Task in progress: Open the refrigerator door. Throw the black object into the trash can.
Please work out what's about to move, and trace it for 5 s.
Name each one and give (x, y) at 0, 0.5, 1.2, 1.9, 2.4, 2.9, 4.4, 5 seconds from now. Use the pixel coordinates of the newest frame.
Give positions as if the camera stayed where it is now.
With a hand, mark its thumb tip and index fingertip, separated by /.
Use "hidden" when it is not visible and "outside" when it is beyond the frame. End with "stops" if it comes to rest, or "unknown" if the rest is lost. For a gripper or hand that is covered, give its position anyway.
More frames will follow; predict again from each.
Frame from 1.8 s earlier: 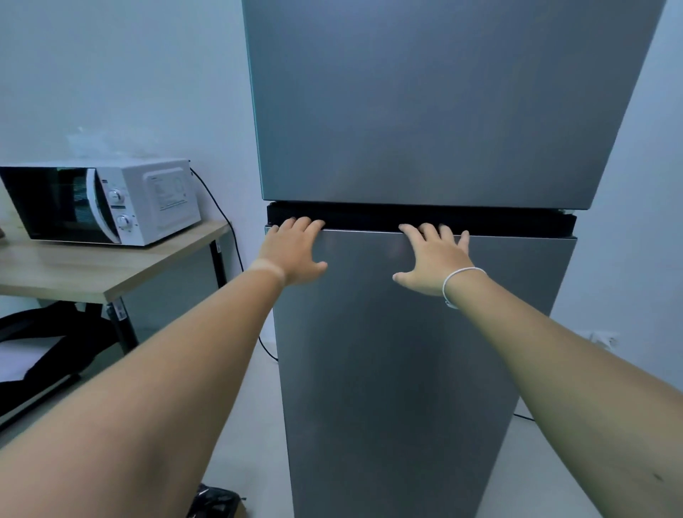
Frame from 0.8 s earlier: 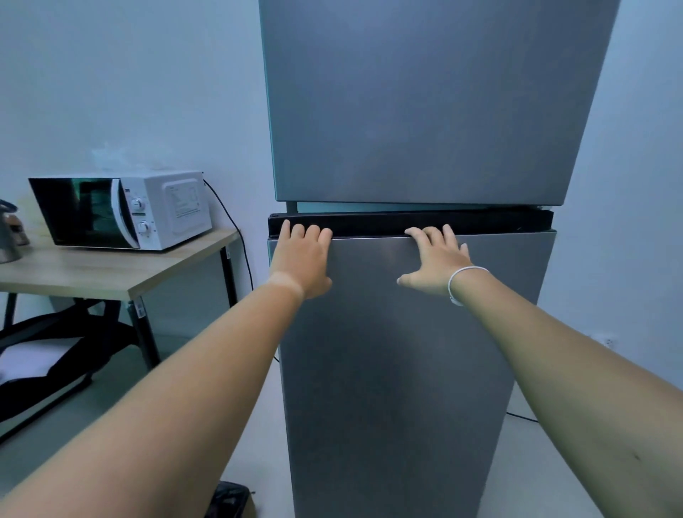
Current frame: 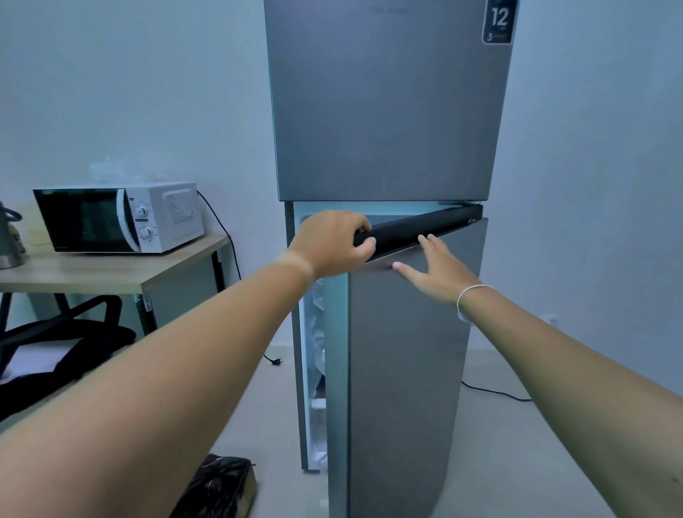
grey lower refrigerator door: (400, 368) (439, 441) (546, 487) (574, 439) (537, 363) (518, 343) (444, 448) (444, 448)
black oblong object: hidden (326, 380) (326, 380) (326, 380) (326, 380) (326, 380) (331, 365) (329, 376)
left hand: (372, 235)/(369, 230) (412, 256)/(432, 256) (489, 384)/(507, 330) (415, 377)/(428, 337) (340, 322)/(346, 299) (322, 295)/(326, 274) (329, 362)/(330, 353) (327, 373)/(328, 378)
right hand: (393, 262)/(417, 233) (455, 286)/(467, 247) (646, 294)/(629, 290) (517, 306)/(509, 281) (460, 284)/(471, 269) (470, 273)/(470, 268) (361, 369)/(361, 358) (340, 379)/(340, 374)

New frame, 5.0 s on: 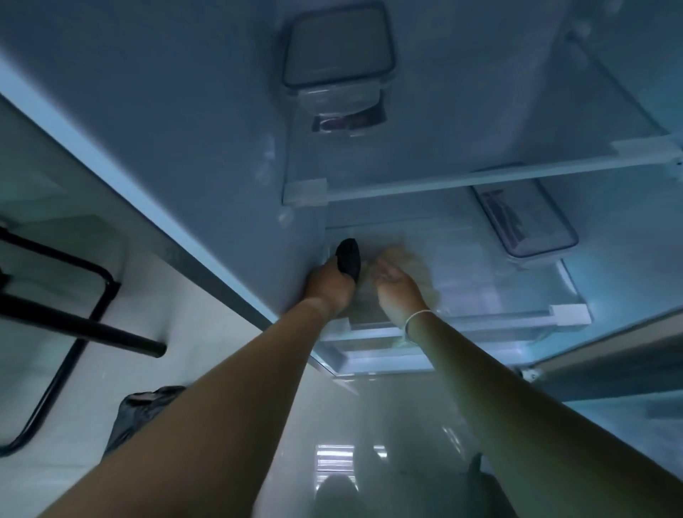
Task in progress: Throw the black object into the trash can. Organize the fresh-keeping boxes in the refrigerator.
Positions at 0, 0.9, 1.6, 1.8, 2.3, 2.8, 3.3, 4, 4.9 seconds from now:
black oblong object: (348, 262) (373, 293) (269, 420) (110, 516) outside outside hidden hidden hidden
left hand: (343, 270)/(346, 270) (366, 290)/(365, 295) (256, 423)/(271, 427) (106, 508)/(132, 493) outside outside outside/(99, 456) (460, 370)/(431, 328) (513, 230)/(471, 229)
right hand: (376, 278)/(372, 259) (386, 314)/(387, 310) (299, 449)/(284, 455) outside outside outside outside (589, 371)/(601, 385) (552, 245)/(561, 258)

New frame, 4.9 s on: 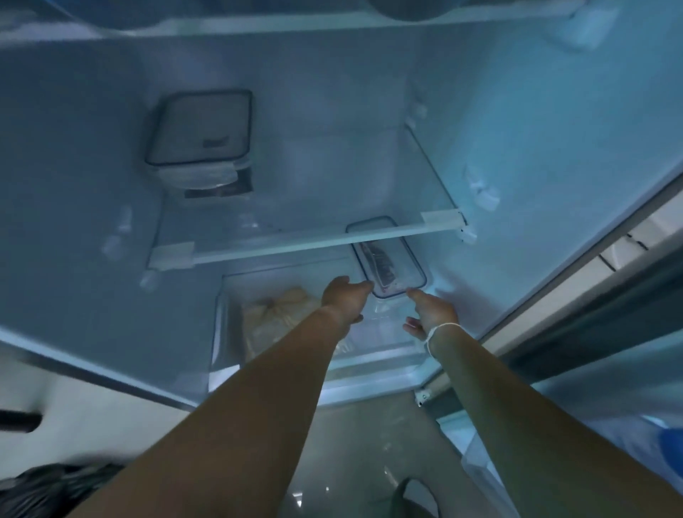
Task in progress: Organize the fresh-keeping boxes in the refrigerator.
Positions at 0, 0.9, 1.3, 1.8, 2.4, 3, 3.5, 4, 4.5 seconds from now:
clear lidded box with red packet: (386, 262) (376, 289) (371, 341) (341, 346) (322, 208) (306, 174) (298, 158) (297, 139) (301, 136)
left hand: (371, 277)/(347, 275) (353, 299)/(351, 303) (344, 349)/(346, 357) (297, 365)/(303, 396) (272, 220)/(277, 228) (271, 188)/(255, 176) (229, 189)/(219, 135) (228, 201)/(219, 141) (226, 200)/(221, 139)
right hand: (404, 287)/(418, 295) (392, 306)/(395, 316) (400, 359)/(390, 364) (396, 380)/(384, 397) (357, 232)/(359, 243) (343, 193)/(363, 198) (276, 222)/(301, 175) (300, 179)/(299, 135) (325, 181)/(302, 124)

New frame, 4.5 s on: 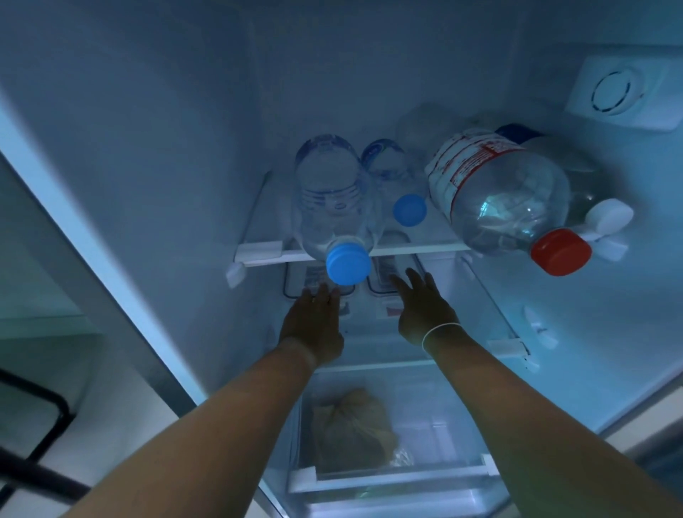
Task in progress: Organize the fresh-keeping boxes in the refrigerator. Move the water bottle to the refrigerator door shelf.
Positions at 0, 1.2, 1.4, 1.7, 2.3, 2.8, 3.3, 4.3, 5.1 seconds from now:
small water bottle with blue cap and blue label: (394, 179) (394, 179) (394, 179) (394, 179) (394, 179) (394, 179) (388, 175) (385, 195) (412, 231)
large clear bottle with blue cap: (336, 205) (336, 205) (336, 205) (336, 205) (336, 205) (330, 199) (290, 199) (290, 194) (284, 188)
left hand: (339, 327)/(336, 281) (346, 310)/(348, 270) (337, 317)/(331, 263) (307, 322)/(309, 261) (283, 243)/(283, 213) (381, 195)/(387, 153) (331, 218)/(295, 142) (337, 228)/(320, 165) (335, 218)/(324, 157)
right hand: (409, 313)/(391, 268) (409, 322)/(401, 268) (414, 325)/(406, 264) (402, 317)/(393, 244) (408, 295)/(406, 211) (399, 232)/(401, 162) (369, 218)/(390, 158) (377, 246)/(395, 176) (390, 282)/(446, 205)

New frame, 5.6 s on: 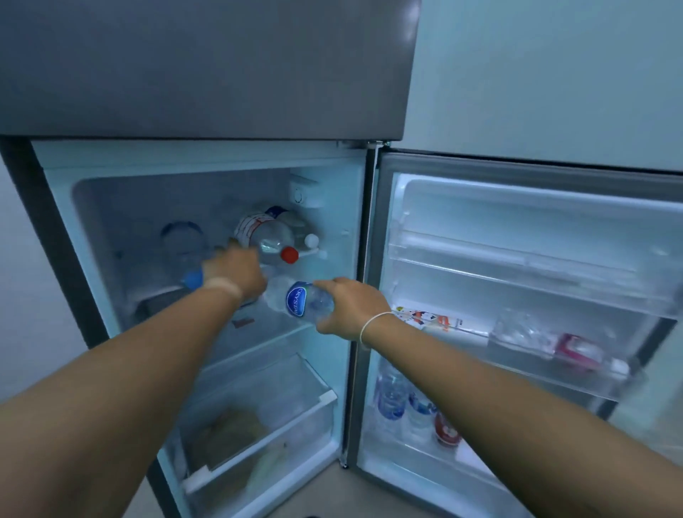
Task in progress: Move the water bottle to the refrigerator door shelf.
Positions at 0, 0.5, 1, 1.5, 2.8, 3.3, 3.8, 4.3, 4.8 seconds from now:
small water bottle with blue cap and blue label: (301, 299) (430, 390) (522, 448) (514, 450) (503, 428) (516, 432) stops
clear bottle with pink label: (555, 344) (555, 344) (555, 344) (555, 344) (555, 344) (555, 344) (552, 337) (561, 330) (551, 385)
left hand: (260, 274)/(253, 252) (394, 313)/(393, 290) (454, 347)/(457, 317) (464, 340)/(461, 322) (468, 339)/(460, 320) (477, 341)/(464, 319) (471, 340)/(465, 317) stops
right hand: (316, 320)/(312, 281) (454, 406)/(435, 352) (544, 459)/(523, 414) (516, 452)/(512, 426) (524, 414)/(510, 386) (542, 383)/(530, 385) (549, 350)/(565, 329) (558, 347)/(572, 329) (566, 407)/(563, 370)

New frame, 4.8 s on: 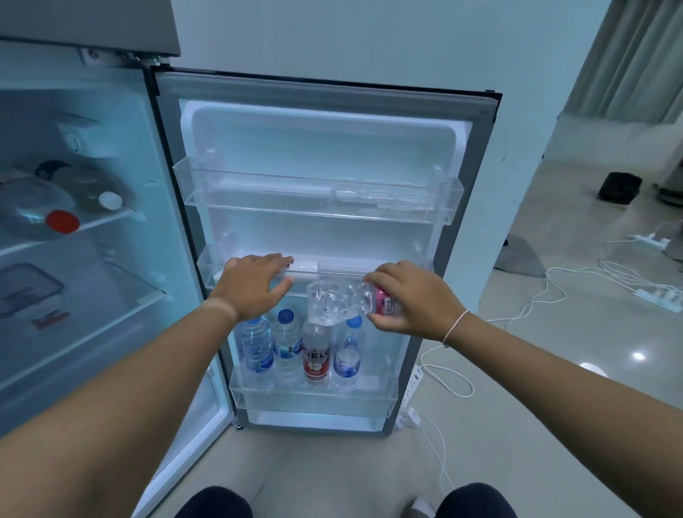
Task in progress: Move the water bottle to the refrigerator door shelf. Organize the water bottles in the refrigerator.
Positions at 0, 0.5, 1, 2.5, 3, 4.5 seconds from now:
clear bottle with pink label: (357, 301) (380, 371) (375, 372) (365, 381) hidden hidden
left hand: (291, 278)/(292, 258) (294, 278)/(292, 260) (292, 277)/(290, 262) (264, 271)/(264, 243) (45, 276)/(47, 239) (17, 253)/outside
right hand: (370, 317)/(370, 286) (383, 379)/(394, 360) (371, 373)/(377, 356) (312, 353)/(326, 350) (142, 323)/(163, 291) (61, 230)/(31, 190)

